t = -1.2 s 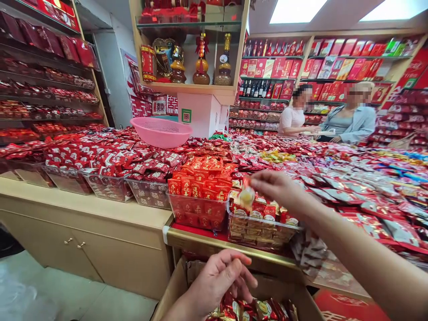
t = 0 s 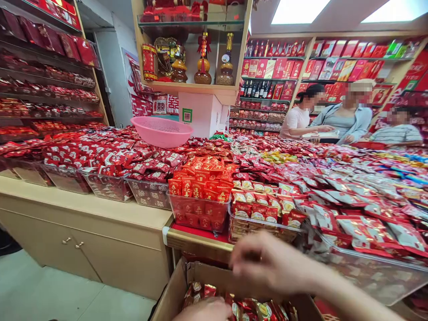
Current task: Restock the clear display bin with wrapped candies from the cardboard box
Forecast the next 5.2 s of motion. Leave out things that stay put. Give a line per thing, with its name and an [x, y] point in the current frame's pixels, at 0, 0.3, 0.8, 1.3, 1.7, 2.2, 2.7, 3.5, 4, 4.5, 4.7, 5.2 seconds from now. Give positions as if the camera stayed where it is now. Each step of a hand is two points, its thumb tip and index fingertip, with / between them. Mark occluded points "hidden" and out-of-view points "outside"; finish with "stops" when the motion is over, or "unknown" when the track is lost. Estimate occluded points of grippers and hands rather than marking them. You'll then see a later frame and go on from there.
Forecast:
white and red wrapped candy: hidden hidden hidden [243, 309] [240, 296] [239, 289] [253, 263] [247, 266] [246, 275] [284, 169] [272, 175] [275, 171]
red and gold durian candy: hidden hidden hidden hidden [228, 293] [226, 277] [235, 253] [231, 257] [230, 260] [226, 267] stops
left hand: outside/[228, 320] outside unknown
right hand: [241, 262]/[233, 264] outside unknown

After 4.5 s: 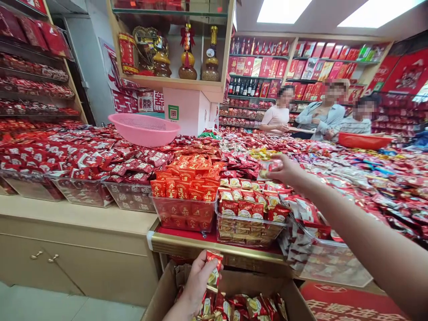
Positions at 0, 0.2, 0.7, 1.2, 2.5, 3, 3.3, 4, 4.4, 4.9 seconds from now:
white and red wrapped candy: [270, 167] [259, 173] [262, 169] [256, 170] hidden [268, 185] [271, 181] [261, 169] [254, 179] [268, 172]
right hand: [264, 175]/[269, 161] [257, 182]/[255, 173] [259, 176]/[260, 161] [259, 173]/[257, 166] unknown

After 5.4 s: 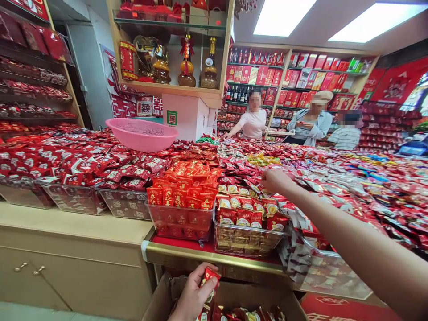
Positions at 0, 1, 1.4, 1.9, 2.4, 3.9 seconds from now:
red and gold durian candy: [210, 284] [210, 284] [210, 284] [211, 284] [227, 285] [246, 281]
left hand: [217, 278]/[217, 272] [218, 278]/[217, 272] [217, 279]/[217, 272] [218, 278]/[218, 273] [228, 279]/[235, 273] [253, 298]/[237, 248]
right hand: [262, 185]/[263, 186] [252, 195]/[250, 196] [250, 201]/[250, 202] [249, 199]/[250, 199] [233, 305]/[231, 280] [254, 270]/[250, 271]

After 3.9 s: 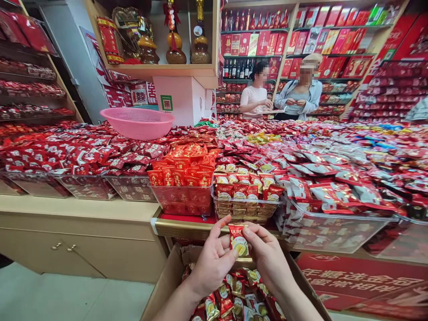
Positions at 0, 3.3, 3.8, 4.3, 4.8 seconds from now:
red and gold durian candy: hidden [225, 275] [222, 265] [221, 266] [231, 239]
red and gold durian candy: hidden [215, 276] [212, 268] [210, 267] [213, 244]
left hand: [243, 251]/[231, 216] [225, 294]/[222, 275] [223, 276]/[226, 264] [225, 269]/[224, 259] [232, 240]/[233, 242]
right hand: [246, 232]/[243, 233] [227, 291]/[221, 277] [225, 279]/[225, 270] [226, 261]/[231, 260] [242, 234]/[245, 242]

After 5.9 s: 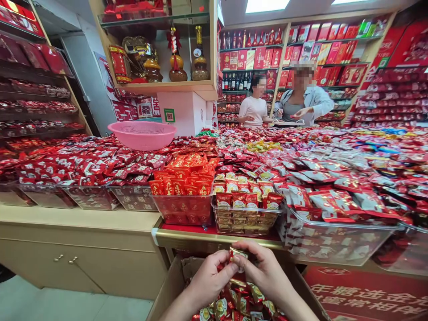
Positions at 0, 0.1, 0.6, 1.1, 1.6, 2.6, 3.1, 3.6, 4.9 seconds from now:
red and gold durian candy: [238, 257] [238, 256] [248, 195] [249, 180] hidden hidden hidden hidden hidden
red and gold durian candy: [225, 265] [223, 263] [221, 264] [220, 265] [222, 252] [240, 264] [262, 184] [250, 191] [262, 186]
left hand: [240, 261]/[242, 266] [237, 266]/[241, 265] [218, 258]/[222, 264] [220, 267]/[221, 269] [230, 259]/[222, 234] [230, 251]/[227, 236] [221, 298]/[224, 290] [228, 256]/[227, 236] [264, 191]/[261, 181]
right hand: [237, 256]/[232, 246] [239, 255]/[235, 239] [255, 200]/[256, 199] [249, 183]/[252, 187] [228, 243]/[230, 245] [243, 260]/[245, 256] [261, 180]/[267, 183] [253, 194]/[252, 183] [272, 188]/[256, 180]

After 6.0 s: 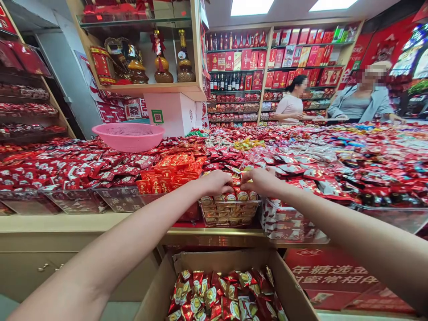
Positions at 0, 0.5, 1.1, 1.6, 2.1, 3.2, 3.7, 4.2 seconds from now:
left hand: [233, 191]/[230, 192] [232, 193]/[233, 191] [226, 197]/[215, 192] [232, 194]/[226, 186] [228, 192]/[226, 191] [225, 272]/[220, 278] unknown
right hand: [242, 187]/[242, 188] [248, 191]/[247, 191] [248, 190]/[246, 191] [248, 189]/[246, 188] [249, 190]/[246, 190] [236, 286]/[235, 282] [225, 298]/[217, 289] [222, 296]/[217, 294]

